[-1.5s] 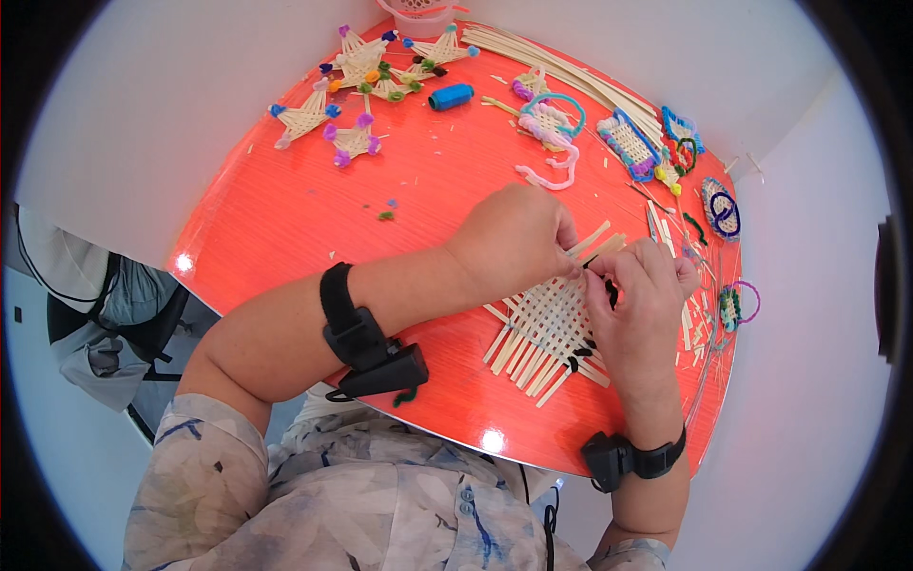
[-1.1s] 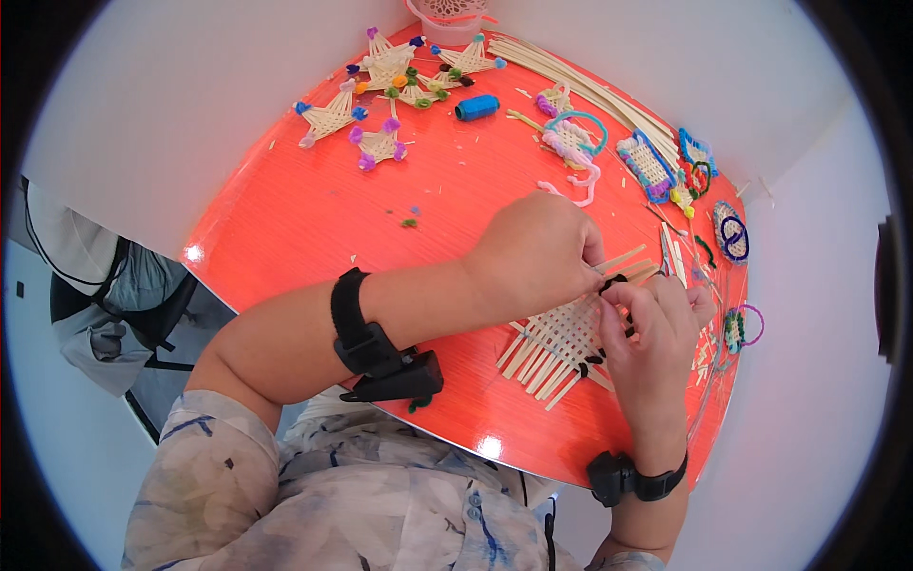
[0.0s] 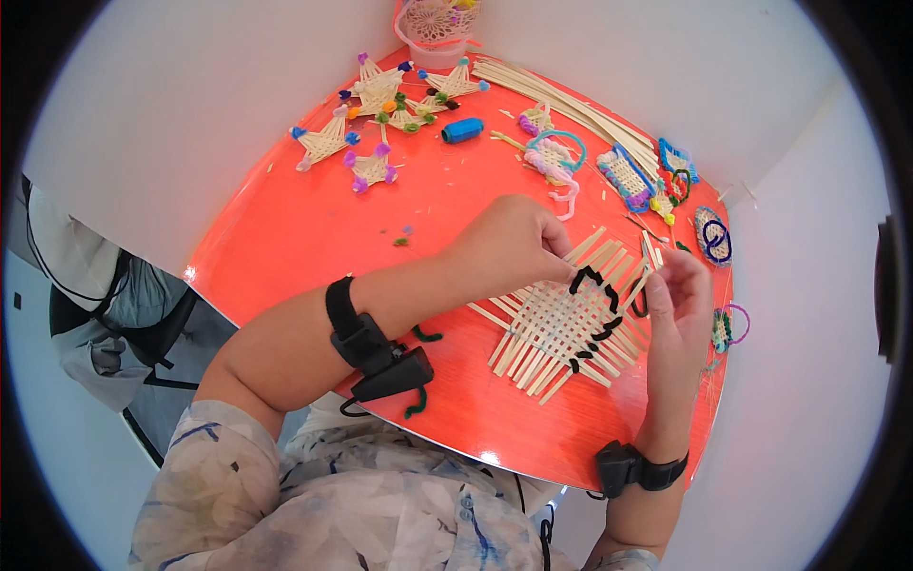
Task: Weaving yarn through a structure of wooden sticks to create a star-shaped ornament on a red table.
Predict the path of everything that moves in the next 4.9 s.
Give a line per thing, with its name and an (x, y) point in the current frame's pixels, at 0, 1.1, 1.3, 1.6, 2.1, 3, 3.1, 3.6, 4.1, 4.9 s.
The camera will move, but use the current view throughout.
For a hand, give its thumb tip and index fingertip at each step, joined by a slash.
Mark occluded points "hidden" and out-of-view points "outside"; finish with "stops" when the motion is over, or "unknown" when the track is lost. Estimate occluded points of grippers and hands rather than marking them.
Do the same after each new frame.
woven wooden stick lattice with black trim: (562, 318) (582, 262) (580, 264) (590, 253) (574, 267) (560, 294) (561, 297) (565, 301) (581, 282) (603, 262)
left hand: (566, 276)/(556, 270) (566, 225)/(563, 213) (561, 222)/(555, 198) (565, 232)/(563, 210) (559, 228)/(565, 214) (565, 249)/(563, 235) (566, 255)/(564, 238) (559, 267)/(557, 251) (557, 255)/(559, 242) (581, 262)/(594, 248)
right hand: (653, 275)/(663, 257) (622, 272)/(619, 263) (620, 277)/(618, 268) (625, 275)/(628, 266) (686, 267)/(657, 255) (625, 297)/(615, 292) (620, 297)/(616, 292) (614, 298)/(618, 304) (626, 284)/(628, 291) (645, 273)/(644, 267)

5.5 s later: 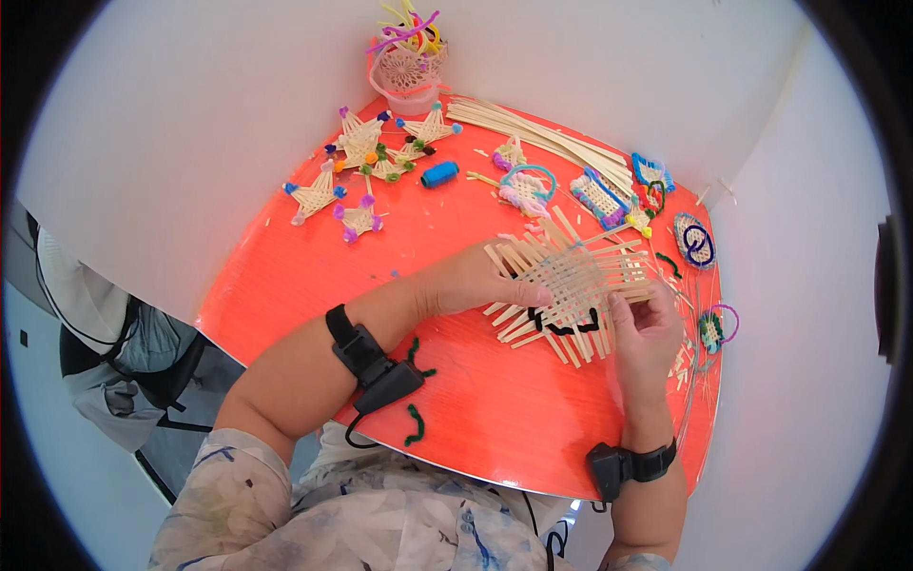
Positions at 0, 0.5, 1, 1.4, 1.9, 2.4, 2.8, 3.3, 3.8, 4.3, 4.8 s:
woven wooden stick lattice with black trim: (572, 285) (573, 294) (570, 290) (566, 290) (531, 331) (533, 326) (535, 324) (543, 327) stops
dark blue pipe cleaner: (696, 244) (696, 244) (696, 244) (696, 244) (696, 244) (696, 244) (696, 244) (696, 244) (696, 244) (696, 242) (730, 207)
left hand: (551, 300)/(566, 279) (555, 287)/(571, 261) (550, 296)/(565, 279) (546, 296)/(559, 274) (527, 261)/(532, 260) (528, 296)/(526, 279) (523, 292)/(522, 275) (528, 296)/(525, 277) (525, 299)/(521, 281) stops
right hand: (616, 293)/(622, 295) (611, 297)/(621, 301) (612, 288)/(615, 281) (609, 291)/(611, 286) (574, 318)/(571, 314) (574, 306)/(588, 286) (607, 283)/(601, 286) (684, 272)/(677, 275) (629, 215)/(635, 199) (680, 252)/(690, 250) (741, 219)/(736, 222)

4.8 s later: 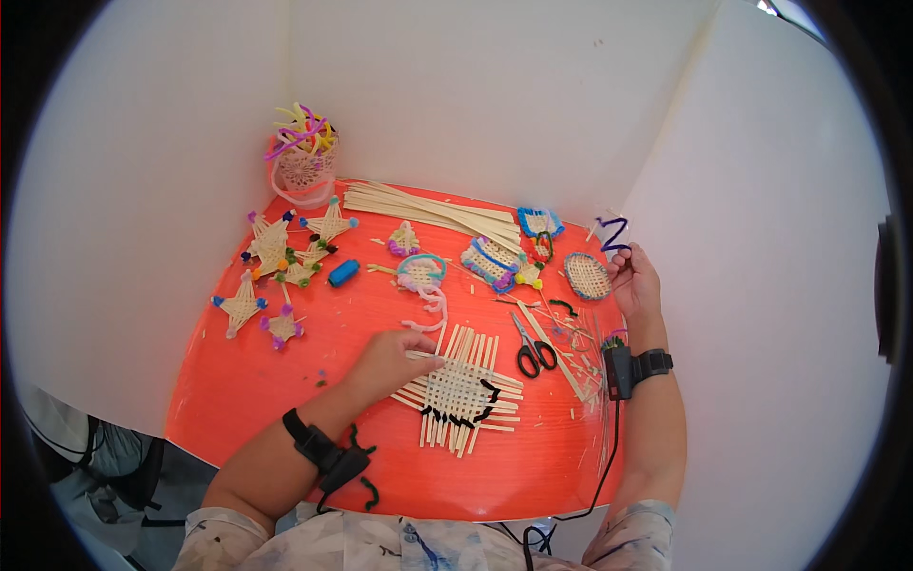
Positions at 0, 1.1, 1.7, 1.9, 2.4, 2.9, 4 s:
dark blue pipe cleaner: (615, 237) (561, 255) (542, 272) (535, 275) (500, 249) (512, 270) (496, 296)
left hand: (439, 364)/(433, 355) (523, 325)/(517, 295) (536, 300)/(520, 266) (533, 300)/(526, 268) (481, 235)/(487, 249) (498, 274)/(504, 265) (492, 327)/(494, 314)
right hand: (629, 243)/(624, 247) (579, 291)/(569, 290) (555, 309)/(548, 312) (554, 318)/(546, 321) (561, 310)/(555, 297) (549, 271)/(554, 245) (521, 298)/(519, 273)

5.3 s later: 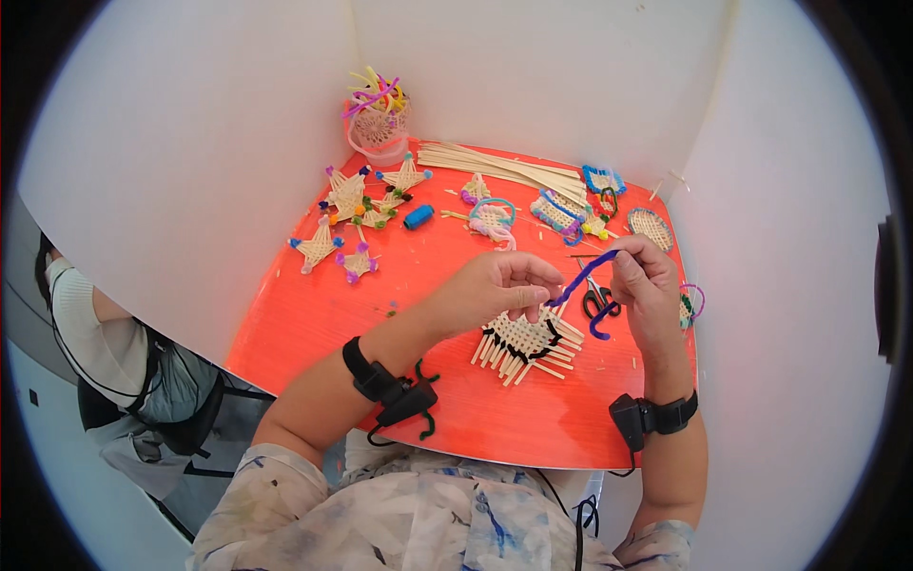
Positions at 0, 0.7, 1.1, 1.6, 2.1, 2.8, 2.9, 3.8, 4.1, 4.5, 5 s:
dark blue pipe cleaner: (602, 264) (605, 263) (590, 279) (569, 298) (603, 248) (626, 257) (616, 262) (626, 266) (607, 272) (583, 281) (689, 243)
left hand: (545, 291)/(560, 280) (534, 289)/(548, 281) (509, 269)/(515, 282) (504, 250)/(512, 256) (530, 274)/(528, 269) (527, 299)/(516, 306) (525, 296)/(515, 301) (518, 284)/(512, 310) (522, 259)/(528, 249) (521, 262)/(526, 264) (496, 252)/(498, 267)
right hand: (619, 253)/(610, 252) (629, 253)/(620, 254) (615, 281)/(615, 276) (577, 296)/(580, 281) (560, 288)/(555, 277) (572, 298)/(558, 281) (564, 303)/(551, 287) (573, 291)/(563, 278) (544, 325)/(529, 316) (526, 346)/(510, 338) (705, 250)/(692, 246)

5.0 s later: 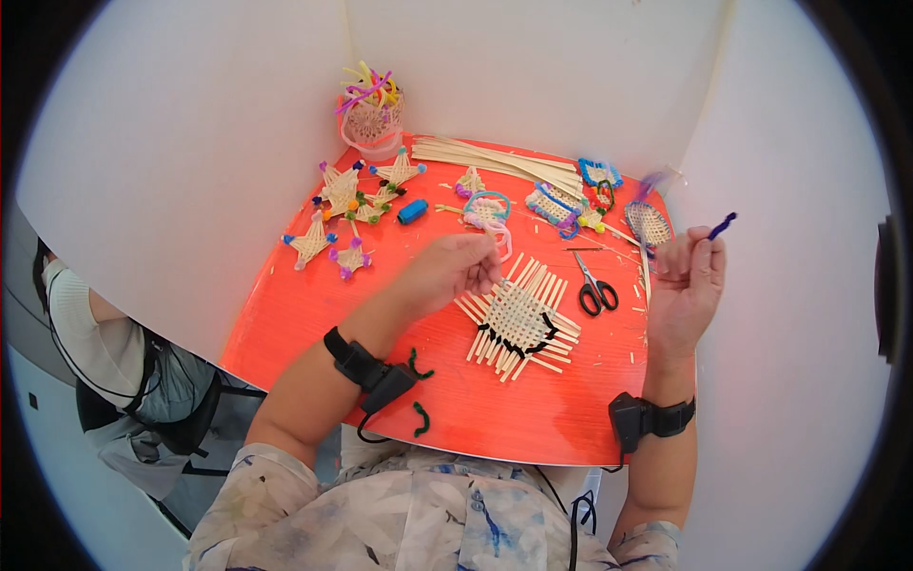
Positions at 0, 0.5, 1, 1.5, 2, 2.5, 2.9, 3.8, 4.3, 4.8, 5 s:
dark blue pipe cleaner: (685, 233) (603, 276) (576, 287) (573, 291) (585, 275) (560, 290) (556, 288) (555, 296) (557, 299) (549, 318) (549, 320)
left hand: (489, 244)/(491, 259) (494, 316)/(501, 259) (493, 304)/(497, 272) (507, 287)/(497, 273) (514, 300)/(508, 294) (513, 303)/(509, 296) (514, 309)/(515, 298) stops
right hand: (702, 239)/(688, 235) (594, 283)/(604, 280) (562, 298)/(564, 296) (559, 290)/(561, 288) (593, 275)/(583, 274) (574, 307)/(564, 299) (568, 312)/(557, 308) (571, 309)/(566, 310) (568, 311)/(563, 314) (560, 316)/(556, 308) (560, 314)/(559, 305)

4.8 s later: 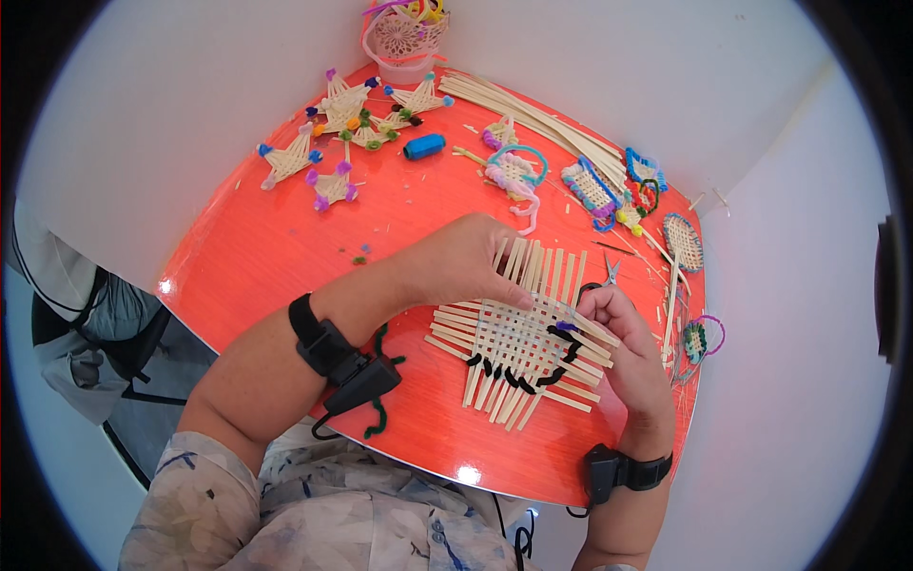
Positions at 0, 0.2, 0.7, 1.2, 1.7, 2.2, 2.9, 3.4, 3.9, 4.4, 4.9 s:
woven wooden stick lattice with black trim: (521, 333) (521, 333) (521, 321) (508, 338) (495, 346) (521, 362) (511, 368) (511, 373) (511, 371) (508, 369) (507, 364)
dark blue pipe cleaner: (568, 325) (567, 328) (568, 312) (552, 329) (541, 343) (561, 328) (559, 319) (581, 323) (607, 319) (550, 326) (546, 323)
left hand: (525, 308)/(528, 291) (530, 308)/(525, 294) (541, 274)/(543, 200) (545, 323)/(551, 317) (532, 344)/(544, 337) (546, 331)/(548, 315) (539, 333)/(541, 322) (540, 334)/(542, 326) (535, 333)/(537, 321) (535, 324)/(532, 309) (532, 322)/(533, 306)
right hand: (582, 328)/(579, 316) (582, 325)/(582, 313) (581, 318)/(584, 311) (572, 324)/(576, 313) (562, 330)/(569, 319) (570, 318)/(579, 311) (580, 333)/(572, 324) (596, 318)/(593, 306) (593, 321)/(608, 303) (567, 343)/(567, 336) (549, 334)/(561, 321)

